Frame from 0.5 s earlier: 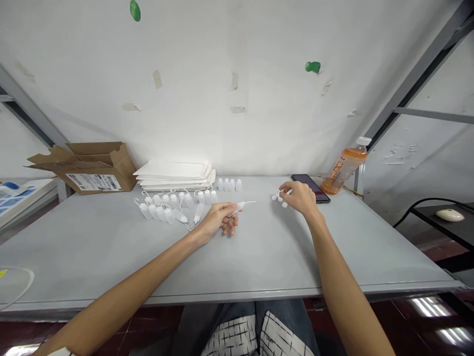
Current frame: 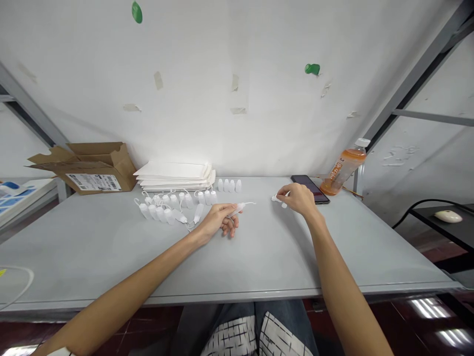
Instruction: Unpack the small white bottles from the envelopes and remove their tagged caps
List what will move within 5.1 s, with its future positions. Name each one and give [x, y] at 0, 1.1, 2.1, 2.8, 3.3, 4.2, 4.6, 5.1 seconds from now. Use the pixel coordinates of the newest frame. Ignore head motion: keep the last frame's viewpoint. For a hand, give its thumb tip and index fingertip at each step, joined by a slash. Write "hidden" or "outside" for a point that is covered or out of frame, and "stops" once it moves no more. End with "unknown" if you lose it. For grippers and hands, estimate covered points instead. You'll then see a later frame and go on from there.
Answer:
left hand: [239, 204]/[241, 214] [241, 205]/[240, 216] [243, 204]/[242, 214] [242, 210]/[241, 202] [240, 209]/[241, 202] [239, 208]/[241, 201] [238, 207]/[239, 200] [238, 203]/[240, 209]
right hand: [280, 197]/[278, 198] [248, 203]/[247, 209] [252, 197]/[254, 202] [246, 209]/[243, 208] [242, 204]/[240, 206] [245, 200]/[237, 206] stops

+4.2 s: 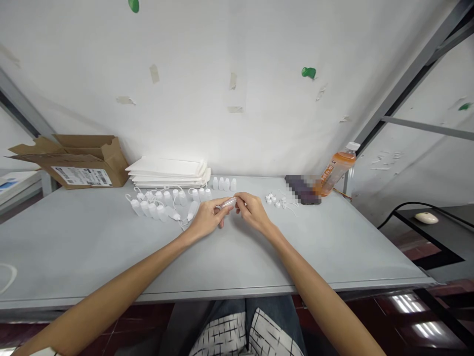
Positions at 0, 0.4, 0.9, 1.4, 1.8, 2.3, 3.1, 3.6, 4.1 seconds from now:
left hand: [233, 206]/[235, 200] [232, 205]/[233, 198] [232, 201]/[234, 207] [231, 201]/[232, 208] [231, 200]/[231, 207] [230, 199]/[232, 207] [232, 202]/[233, 209] [234, 204]/[235, 212] [232, 200]/[236, 208]
right hand: [239, 199]/[231, 204] [238, 199]/[231, 203] [238, 197]/[231, 201] [238, 194]/[232, 199] [236, 197]/[232, 197] [238, 195]/[231, 196] [292, 194]/[289, 191] [289, 195]/[286, 191] [260, 184]/[259, 187]

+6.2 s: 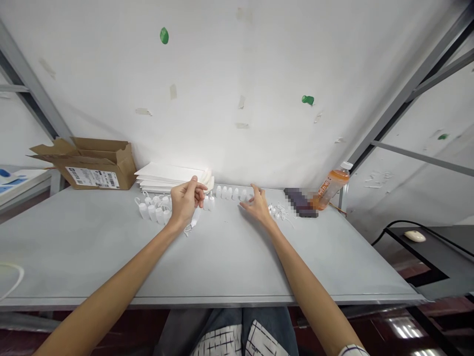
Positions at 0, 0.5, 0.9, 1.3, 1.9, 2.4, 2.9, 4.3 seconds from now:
small white bottle: [211, 203] [215, 205] [217, 206] [236, 215] [230, 214] [232, 215] [234, 217] [228, 216]
small white bottle cap: [212, 199] [216, 200] [219, 201] [239, 210] [235, 211] [236, 213] [238, 216] [233, 214]
left hand: [199, 176]/[207, 191] [188, 174]/[199, 187] [198, 178]/[210, 192] [236, 220]/[233, 216] [235, 215]/[232, 218] [237, 216]/[235, 220] [239, 219]/[238, 224] [229, 218]/[230, 213]
right hand: [242, 203]/[250, 185] [209, 201]/[213, 196] [219, 203]/[219, 201] [241, 210]/[239, 210] [237, 207]/[236, 213] [241, 208]/[241, 213] [247, 206]/[246, 209] [231, 211]/[235, 217]

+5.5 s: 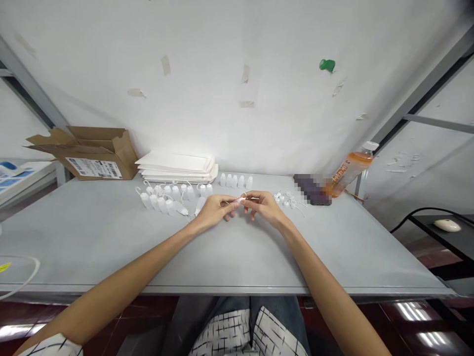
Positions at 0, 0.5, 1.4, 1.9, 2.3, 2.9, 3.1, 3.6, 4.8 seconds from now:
small white bottle cap: [241, 200] [242, 199] [244, 203] [245, 201] [272, 186] [278, 198] [276, 199] [276, 199] hidden
thin white tag string: hidden hidden hidden hidden [251, 196] [252, 198] [252, 199] [253, 199] [261, 192]
left hand: [241, 203]/[242, 203] [241, 200]/[241, 205] [244, 204]/[242, 213] [244, 203]/[242, 213] [243, 202]/[242, 210] stops
right hand: [241, 201]/[239, 202] [246, 203]/[239, 199] [244, 203]/[243, 206] [245, 203]/[243, 199] [271, 186]/[273, 185] [280, 202]/[281, 203] [280, 204]/[279, 203] [283, 202]/[278, 200] [263, 189]/[261, 193]

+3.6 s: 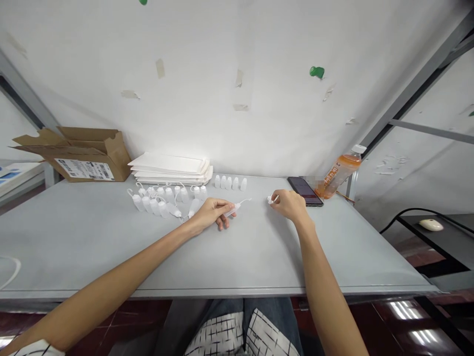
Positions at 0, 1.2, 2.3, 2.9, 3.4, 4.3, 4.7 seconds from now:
small white bottle: [233, 209] [234, 209] [235, 210] [234, 206] [234, 205] [252, 188] [250, 185]
thin white tag string: [247, 201] [255, 194] [286, 200] hidden hidden hidden hidden
right hand: [277, 204]/[272, 202] [257, 191]/[255, 195] [289, 193]/[287, 193] [258, 188]/[255, 192] [239, 202]/[240, 203] [251, 192]/[250, 187] [249, 191]/[250, 179]

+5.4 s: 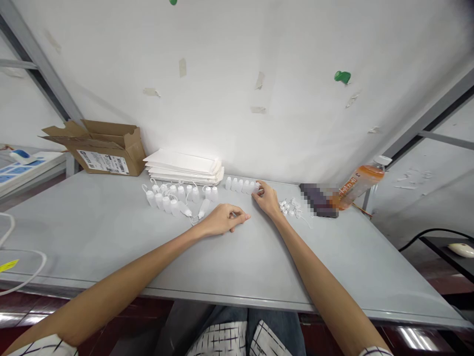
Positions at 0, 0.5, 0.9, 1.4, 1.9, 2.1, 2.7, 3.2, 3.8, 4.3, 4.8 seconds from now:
small white bottle: [204, 209] [204, 209] [204, 209] [203, 212] [241, 206] [250, 209] [243, 207] [241, 209] [239, 211] [242, 208] [243, 208]
left hand: [251, 215]/[246, 223] [250, 210]/[243, 222] [215, 172]/[214, 187] [202, 164]/[203, 178] [217, 178]/[217, 194] [233, 197]/[233, 204] [241, 211]/[241, 208] [240, 213]/[241, 209] [243, 212]/[241, 211] [247, 208]/[245, 214] [250, 208]/[242, 218]
right hand: [254, 194]/[255, 181] [255, 196]/[257, 181] [251, 191]/[250, 183] [214, 214]/[206, 213] [240, 212]/[238, 205] [245, 215]/[244, 213] [246, 200]/[244, 214] [247, 202]/[250, 209] [249, 206]/[247, 211] [251, 203]/[247, 207] [257, 204]/[251, 207]

